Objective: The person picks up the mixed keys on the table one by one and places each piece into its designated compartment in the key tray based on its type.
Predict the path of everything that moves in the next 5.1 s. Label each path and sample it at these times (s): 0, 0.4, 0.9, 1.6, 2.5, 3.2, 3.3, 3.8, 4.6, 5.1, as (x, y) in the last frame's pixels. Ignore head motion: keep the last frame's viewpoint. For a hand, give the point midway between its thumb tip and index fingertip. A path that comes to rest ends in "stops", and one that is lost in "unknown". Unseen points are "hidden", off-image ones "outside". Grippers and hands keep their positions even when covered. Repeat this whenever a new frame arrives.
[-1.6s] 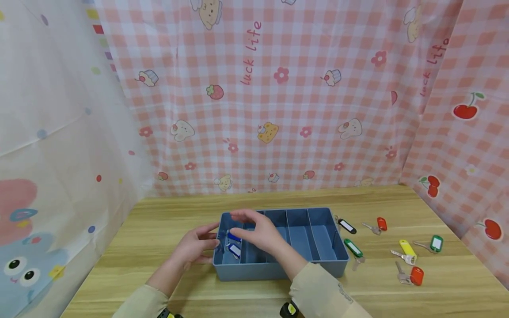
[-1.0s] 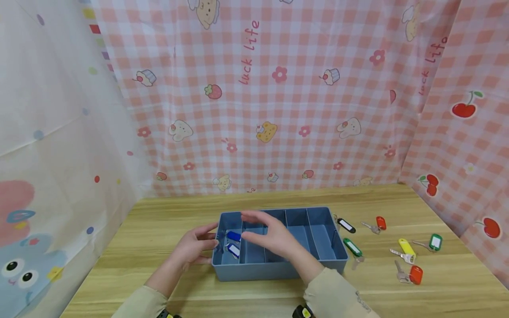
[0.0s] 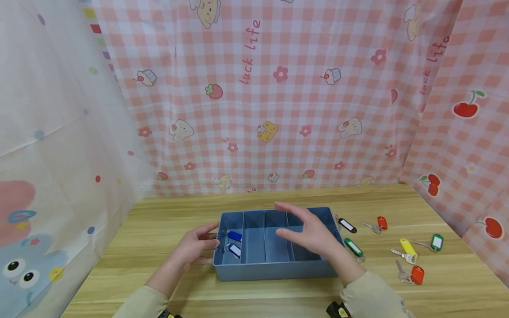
right hand: (274, 215) (290, 214) (308, 215) (343, 217) (389, 217) (411, 218) (414, 219) (418, 228) (421, 241) (422, 242)

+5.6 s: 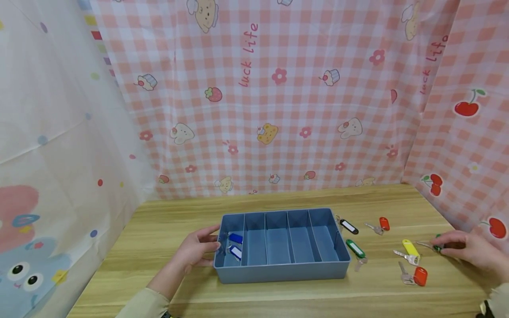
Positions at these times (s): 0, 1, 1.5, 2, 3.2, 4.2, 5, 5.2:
key with green tag: (436, 245) (435, 243) (437, 241) (437, 238) (400, 228) (365, 216) (337, 211) (329, 210)
right hand: (425, 245) (427, 244) (428, 237) (426, 230) (394, 216) (360, 204) (332, 198) (324, 198)

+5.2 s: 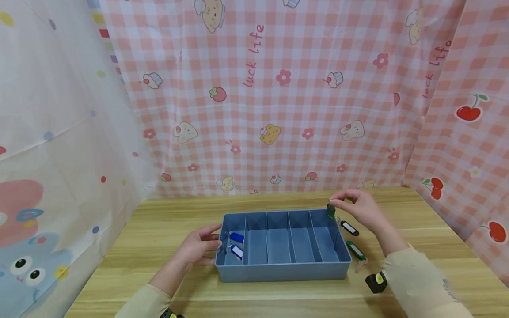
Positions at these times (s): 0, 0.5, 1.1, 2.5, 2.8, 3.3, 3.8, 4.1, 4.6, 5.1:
key with green tag: (331, 211) (312, 209) (288, 212) (261, 221) (260, 222) (256, 234) stops
right hand: (325, 199) (307, 197) (284, 200) (256, 207) (256, 208) (255, 210) (260, 213) (269, 215) (288, 218) (311, 219)

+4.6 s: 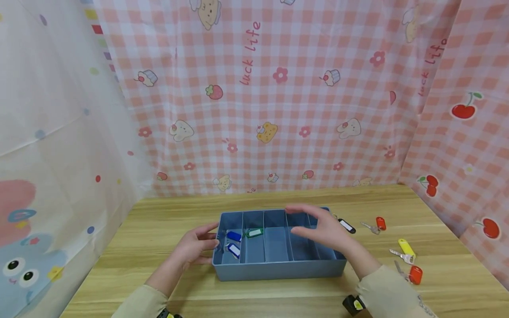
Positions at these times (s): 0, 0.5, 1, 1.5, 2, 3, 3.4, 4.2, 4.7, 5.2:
right hand: (285, 217) (309, 217) (328, 219) (343, 228) (347, 237) (348, 244) stops

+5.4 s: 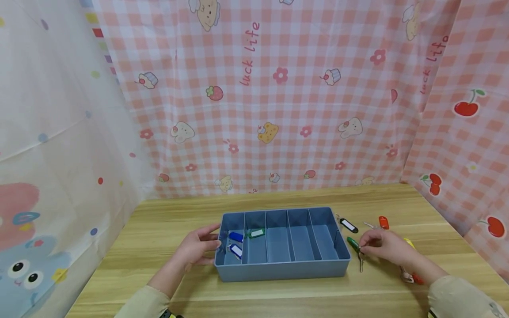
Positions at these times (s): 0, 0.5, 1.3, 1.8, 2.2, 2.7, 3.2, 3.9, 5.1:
key with green tag: (356, 248) (363, 244) (369, 227) (367, 223) (358, 221) (342, 215) (323, 213) (293, 217) (261, 228)
right hand: (354, 245) (359, 234) (365, 217) (362, 211) (354, 207) (339, 202) (319, 200) (290, 203) (257, 215)

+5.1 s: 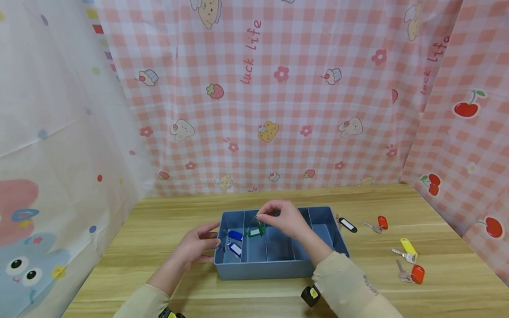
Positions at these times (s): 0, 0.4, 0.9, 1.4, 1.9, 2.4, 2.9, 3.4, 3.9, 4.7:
key with green tag: (261, 227) (260, 231) (260, 233) (262, 233) (258, 243) stops
right hand: (257, 213) (256, 217) (256, 219) (256, 218) (255, 214) (255, 215) (265, 217) (284, 220) (309, 222) (342, 227)

